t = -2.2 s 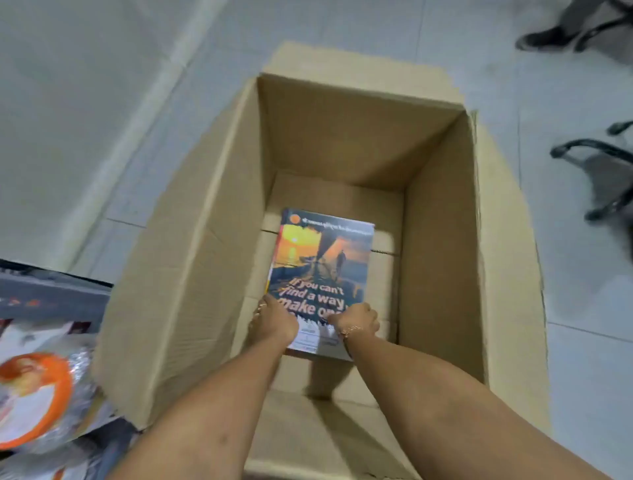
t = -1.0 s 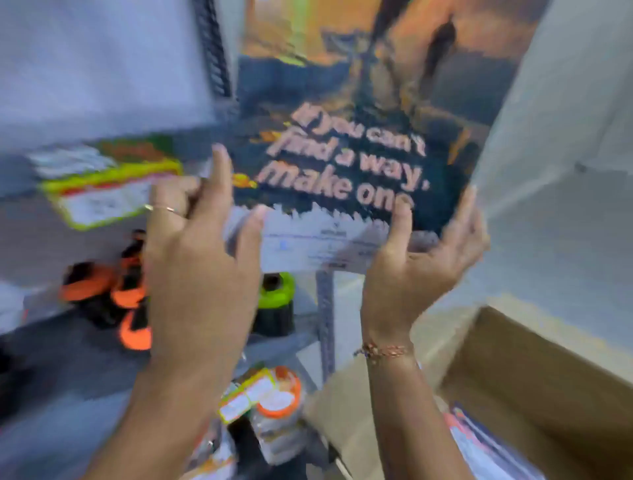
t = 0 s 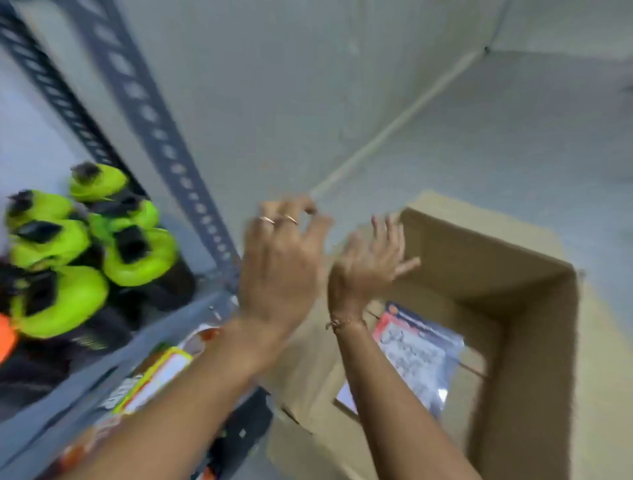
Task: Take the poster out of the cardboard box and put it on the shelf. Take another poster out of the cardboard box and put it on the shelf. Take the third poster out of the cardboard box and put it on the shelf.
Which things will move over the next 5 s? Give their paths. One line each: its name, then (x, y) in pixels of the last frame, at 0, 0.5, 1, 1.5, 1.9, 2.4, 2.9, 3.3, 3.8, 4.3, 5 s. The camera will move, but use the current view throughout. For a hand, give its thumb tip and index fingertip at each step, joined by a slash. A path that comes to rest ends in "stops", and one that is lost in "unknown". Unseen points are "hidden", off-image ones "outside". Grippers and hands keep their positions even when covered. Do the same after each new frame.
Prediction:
'Present is a gift' poster booklet: (410, 361) (405, 371) (409, 373) (459, 264) hidden hidden hidden hidden hidden hidden hidden
'Present is a gift' poster booklet: hidden hidden hidden (420, 385) (420, 385) (420, 385) (420, 385) (400, 375) (406, 360) (270, 56) outside
left hand: (309, 229)/(317, 222) (380, 395)/(364, 377) (370, 394)/(358, 375) (371, 287)/(356, 238) unknown
right hand: (361, 232)/(372, 217) (415, 408)/(438, 416) (435, 421)/(449, 421) (441, 318)/(478, 330) outside outside (400, 315)/(409, 307) (404, 392)/(453, 406) (429, 392)/(458, 384) (287, 161)/(376, 149) outside

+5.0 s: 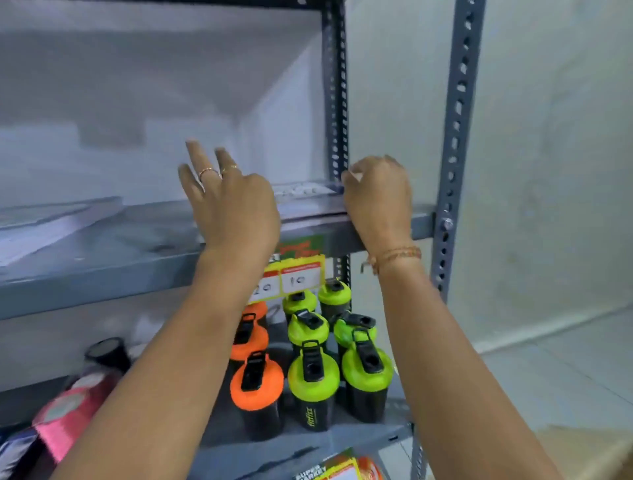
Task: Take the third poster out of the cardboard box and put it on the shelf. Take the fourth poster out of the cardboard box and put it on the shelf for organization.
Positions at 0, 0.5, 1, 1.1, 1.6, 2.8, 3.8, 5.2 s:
sunset 'find a way' poster booklet: outside outside outside outside outside (276, 190) (278, 189) (291, 189)
left hand: (256, 199)/(243, 188) outside outside outside outside/(560, 426) (233, 196)/(207, 204) (250, 203)/(224, 194) (252, 214)/(237, 197)
right hand: (357, 171)/(355, 171) outside outside outside outside (335, 181)/(342, 181) (342, 205)/(349, 194) (354, 202)/(361, 190)

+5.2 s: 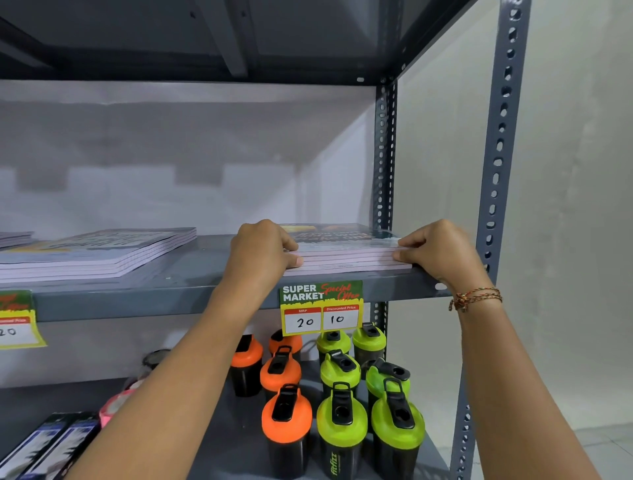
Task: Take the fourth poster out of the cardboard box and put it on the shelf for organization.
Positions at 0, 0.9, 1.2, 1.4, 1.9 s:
left hand: (302, 255)/(291, 239) (285, 262)/(275, 245) (284, 262)/(275, 245) (283, 266)/(274, 245) (288, 265)/(282, 238)
right hand: (393, 252)/(401, 242) (391, 255)/(398, 245) (391, 258)/(397, 245) (390, 259)/(396, 246) (373, 256)/(382, 234)

